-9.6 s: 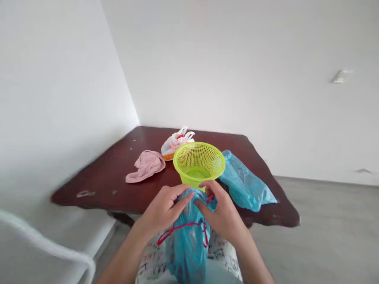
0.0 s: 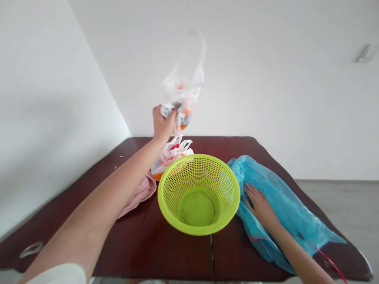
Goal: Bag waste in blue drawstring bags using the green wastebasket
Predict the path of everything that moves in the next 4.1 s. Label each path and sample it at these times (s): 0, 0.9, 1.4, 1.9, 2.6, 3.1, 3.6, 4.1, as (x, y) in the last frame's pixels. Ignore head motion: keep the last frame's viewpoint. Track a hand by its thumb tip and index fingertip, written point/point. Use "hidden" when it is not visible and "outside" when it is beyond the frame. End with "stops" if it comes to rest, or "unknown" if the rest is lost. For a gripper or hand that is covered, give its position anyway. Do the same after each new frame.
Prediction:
blue bag with long red drawstrings: (283, 207) (283, 207) (283, 207) (283, 207) (283, 207) (283, 207) (276, 203) (279, 197)
small white bag with orange print: (182, 96) (210, 147) stops
left hand: (181, 110)/(178, 108) (190, 141)/(187, 143) (153, 195)/(153, 201) (149, 204)/(152, 205) (111, 233)/(125, 230) unknown
right hand: (243, 199)/(240, 188) (243, 198)/(238, 188) (248, 195)/(242, 188) (257, 193)/(256, 181) (249, 213)/(251, 200) (248, 214)/(248, 201) (260, 205)/(256, 198) (281, 188)/(273, 177)

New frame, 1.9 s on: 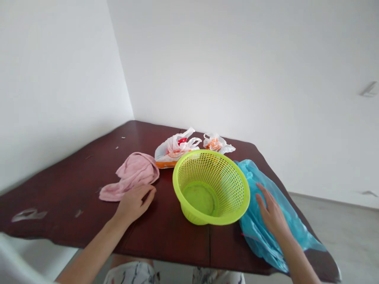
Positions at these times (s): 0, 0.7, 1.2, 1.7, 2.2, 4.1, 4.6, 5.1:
blue bag with long red drawstrings: (280, 209) (280, 209) (280, 209) (272, 208) (274, 203) outside stops
blue drawstring bag: hidden hidden hidden hidden (253, 245) outside outside (220, 223)
left hand: (153, 189)/(154, 191) (133, 208)/(142, 208) unknown
right hand: (257, 195)/(256, 185) (245, 213)/(246, 202) (245, 213)/(244, 202) (259, 207)/(254, 200) (280, 195)/(273, 184) outside (283, 272)/(285, 279) (284, 135)/(290, 149)

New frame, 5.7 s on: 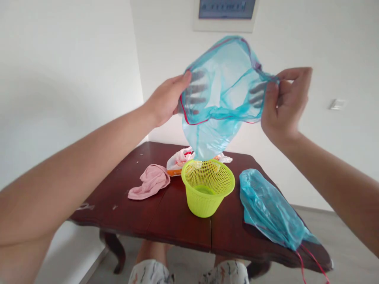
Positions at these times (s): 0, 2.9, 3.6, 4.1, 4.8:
blue drawstring bag: (218, 99) (209, 181) (209, 173) (207, 174) (211, 170)
green wastebasket: (207, 188) (207, 188) (207, 188) (207, 188) (209, 179)
left hand: (193, 70)/(204, 77) (185, 167)/(187, 173) (185, 162)/(189, 157) (184, 169)/(184, 172) (196, 182)/(192, 184)
right hand: (274, 80)/(276, 81) (246, 199)/(232, 192) (225, 161)/(222, 161) (219, 162)/(221, 167) (233, 189)/(230, 191)

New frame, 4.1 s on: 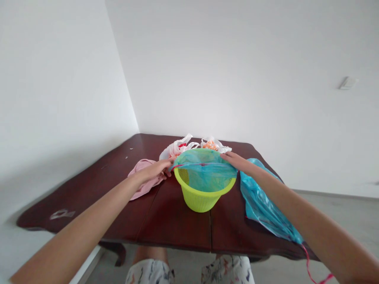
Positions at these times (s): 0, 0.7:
left hand: (177, 165)/(178, 168) (191, 181)/(186, 183)
right hand: (218, 154)/(220, 160) (235, 187)/(232, 189)

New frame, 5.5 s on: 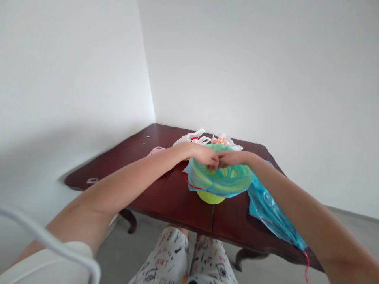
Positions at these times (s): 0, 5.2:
white bag with red and orange contents: (193, 139) (217, 169)

